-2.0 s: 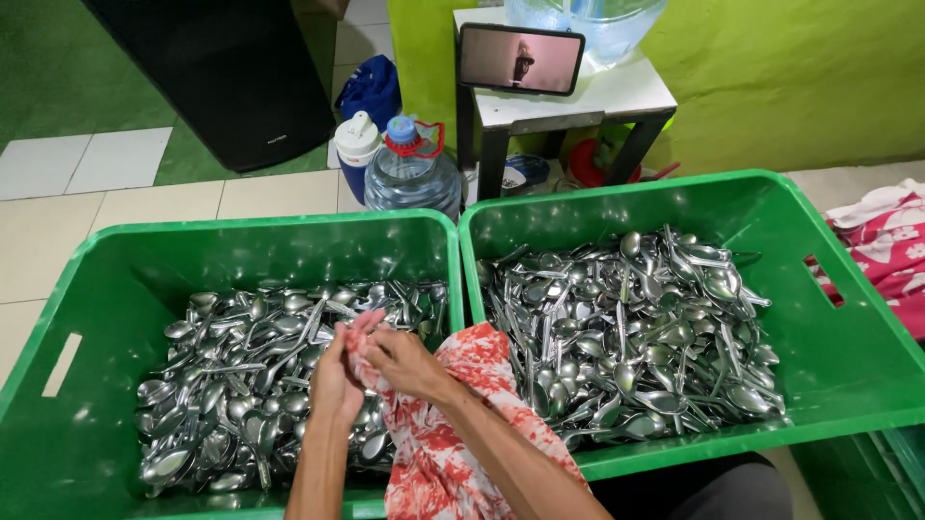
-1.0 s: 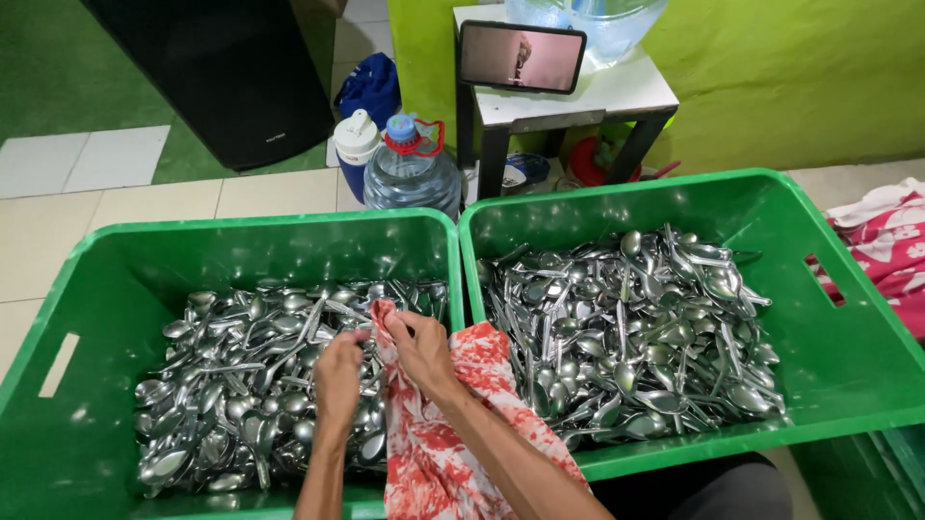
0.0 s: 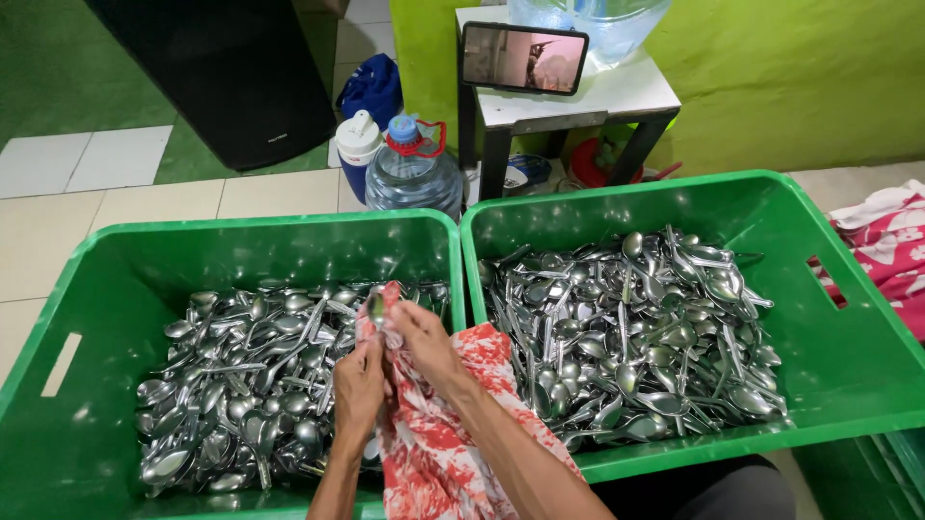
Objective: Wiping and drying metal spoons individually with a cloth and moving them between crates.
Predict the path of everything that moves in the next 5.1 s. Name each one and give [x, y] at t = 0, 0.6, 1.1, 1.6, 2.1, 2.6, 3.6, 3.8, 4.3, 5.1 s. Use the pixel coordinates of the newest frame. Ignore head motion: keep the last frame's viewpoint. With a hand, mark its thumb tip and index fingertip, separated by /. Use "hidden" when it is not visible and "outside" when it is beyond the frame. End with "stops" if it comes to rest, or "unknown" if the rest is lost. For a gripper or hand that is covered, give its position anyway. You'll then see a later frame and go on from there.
red and white patterned cloth: [445, 422] [448, 428] [450, 423] [458, 423] [447, 425] [443, 428] [459, 429] [446, 421] [425, 417] [429, 424]
metal spoon: [376, 321] [370, 348] [310, 343] [351, 354] [354, 348] [347, 330] [441, 281] hidden hidden hidden
left hand: [377, 343]/[389, 370] [354, 329]/[373, 314] [287, 333]/[302, 320] [336, 326]/[363, 310] [344, 330]/[361, 319] [337, 337]/[335, 319] [409, 285]/[412, 268] [338, 310]/[332, 298] [369, 358]/[392, 354] [392, 357]/[406, 379]
right hand: [392, 312]/[379, 322] [364, 354]/[370, 366] [372, 363]/[371, 381] [367, 366]/[351, 357] [368, 356]/[358, 357] [394, 328]/[394, 344] [369, 367]/[362, 372] [385, 346]/[373, 350] [441, 311]/[411, 343] [430, 355]/[426, 359]

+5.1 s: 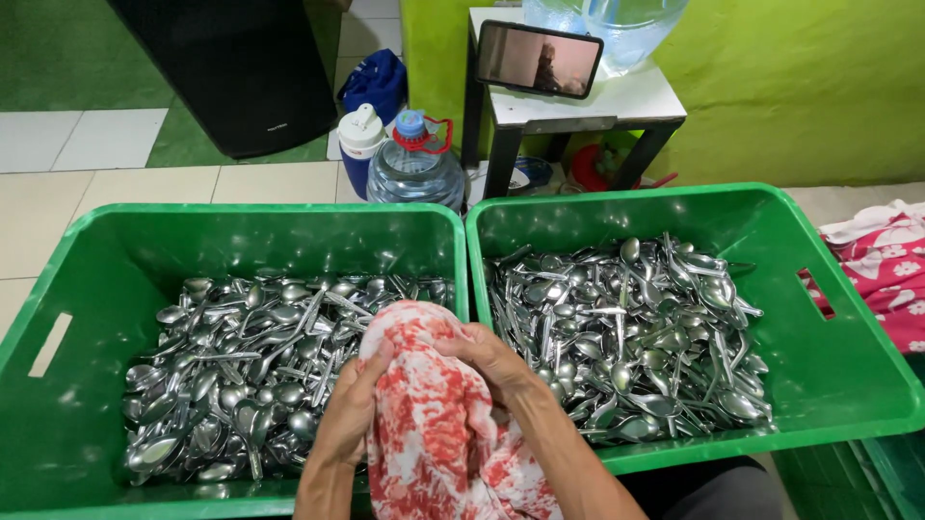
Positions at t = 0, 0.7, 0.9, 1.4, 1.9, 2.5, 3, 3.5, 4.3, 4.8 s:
red and white patterned cloth: [431, 416] [474, 375] [462, 394] [431, 418] [441, 414] [439, 412] [456, 431] [465, 436] [452, 435] [445, 434]
metal spoon: hidden hidden hidden hidden hidden [294, 338] [321, 323] [325, 341] [333, 345] [302, 347]
left hand: [397, 348]/[409, 371] [520, 449]/[503, 426] [475, 411]/[464, 394] [338, 375]/[323, 376] [329, 388]/[323, 392] [303, 354]/[297, 355] [311, 326]/[314, 338] [269, 331]/[272, 344] [324, 328]/[326, 349] [280, 334]/[296, 341]
right hand: [435, 348]/[429, 352] [461, 283]/[442, 248] [446, 261]/[412, 263] [396, 302]/[394, 297] [433, 275]/[402, 308] [394, 315]/[393, 296] [370, 331]/[365, 303] [413, 340]/[398, 344] [354, 358]/[367, 373] [360, 350]/[358, 369]

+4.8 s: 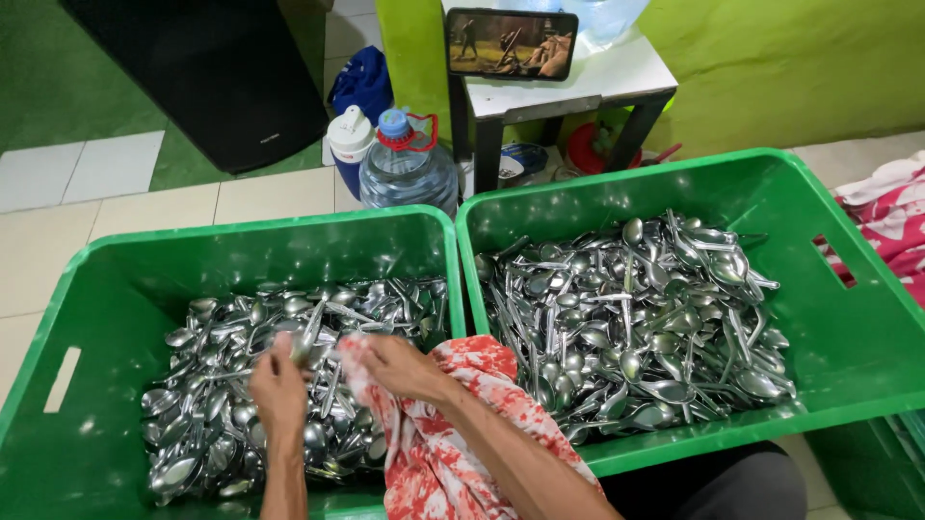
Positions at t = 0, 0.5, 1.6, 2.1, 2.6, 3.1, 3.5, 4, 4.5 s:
metal spoon: [306, 354] [341, 291] [363, 340] [366, 352] [359, 320] [359, 343] [383, 325] [379, 363] [374, 352]
left hand: [283, 343]/[300, 349] [355, 331]/[378, 360] [362, 347]/[378, 361] [356, 352]/[376, 363] [355, 348]/[371, 351] [364, 354]/[371, 355] [375, 349]/[378, 326] [346, 298]/[375, 293] [347, 312]/[371, 302]
right hand: [361, 353]/[362, 372] [388, 317]/[385, 336] [368, 333]/[371, 332] [383, 321]/[385, 313] [384, 307]/[381, 297] [363, 325]/[367, 325] [391, 297]/[386, 309] [357, 350]/[370, 360] [389, 322]/[382, 312]

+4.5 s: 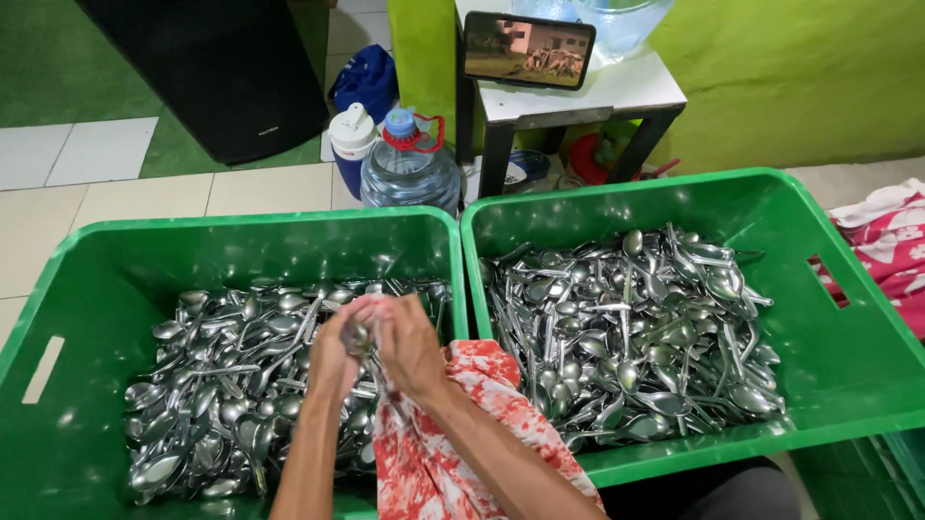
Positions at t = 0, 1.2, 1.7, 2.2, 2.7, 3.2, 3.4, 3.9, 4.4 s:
metal spoon: [366, 354] [345, 349] [331, 338] [333, 299] [375, 298] [362, 335] [364, 316] [365, 335] [363, 314]
left hand: [339, 313]/[363, 303] [319, 322]/[318, 324] [319, 312]/[322, 316] [351, 322]/[366, 315] [357, 340]/[373, 357] [350, 343]/[360, 374] [341, 346]/[355, 372] [356, 350]/[361, 366] [369, 349]/[375, 376]
right hand: [382, 323]/[375, 313] [366, 331]/[374, 356] [355, 374]/[366, 383] [357, 362]/[364, 368] [368, 322]/[359, 310] [392, 305]/[385, 297] [412, 292]/[407, 289] [385, 298]/[388, 304] [363, 332]/[369, 335]

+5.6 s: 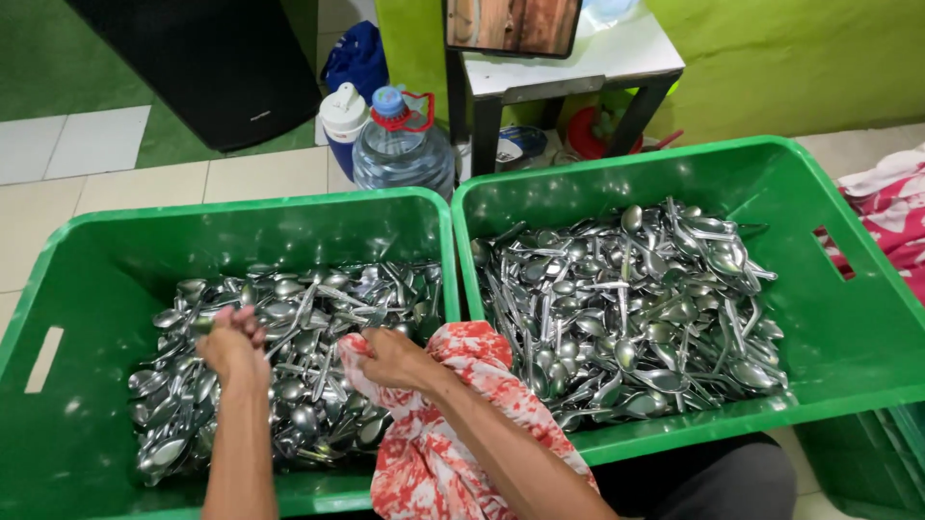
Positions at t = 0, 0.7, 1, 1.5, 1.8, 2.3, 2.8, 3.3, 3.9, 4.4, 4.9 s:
red and white patterned cloth: [448, 426] [452, 441] [454, 432] [445, 413] [441, 413] [434, 409] [446, 420] [453, 421] [453, 420] [447, 406] [449, 414]
metal spoon: hidden hidden hidden hidden [305, 318] [339, 287] [347, 318] [360, 323] [369, 322] [359, 319] [370, 307]
left hand: [219, 316]/[226, 307] [322, 364]/[318, 366] [333, 372]/[326, 369] [317, 355]/[317, 366] [311, 349]/[301, 343] [332, 331]/[345, 340] [339, 338]/[354, 352] [344, 344]/[361, 361] [358, 344]/[369, 363] [337, 342]/[351, 358] [355, 343]/[357, 363]
right hand: [364, 374]/[374, 372] [376, 389]/[390, 384] [379, 386]/[391, 379] [379, 381]/[384, 373] [379, 343]/[387, 350] [391, 300]/[386, 301] [360, 301]/[371, 297] [376, 299]/[377, 295] [392, 294]/[390, 290] [415, 280]/[409, 263] [394, 284]/[383, 274]

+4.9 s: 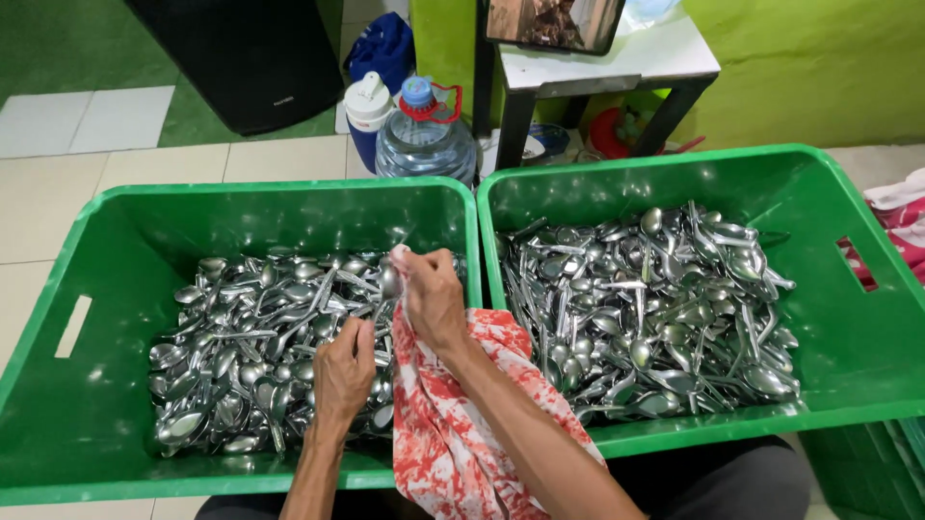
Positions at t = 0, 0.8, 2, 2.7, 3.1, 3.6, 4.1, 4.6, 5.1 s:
metal spoon: [384, 295] [392, 300] [349, 306] [336, 316] [330, 321] [344, 279] [387, 292] [372, 319] [340, 342]
left hand: [369, 329]/[370, 350] [405, 319]/[398, 317] [328, 288]/[353, 277] [361, 271]/[405, 264] [292, 295]/[308, 296] [349, 295]/[376, 313] [395, 309]/[395, 294] [348, 289]/[370, 278] [285, 298]/[301, 300]
right hand: [410, 273]/[399, 262] [409, 285]/[405, 296] [365, 341]/[373, 363] [376, 301]/[370, 296] [374, 371]/[365, 358] [401, 303]/[394, 307] [381, 294]/[393, 304] [367, 317]/[362, 305] [356, 374]/[369, 373]

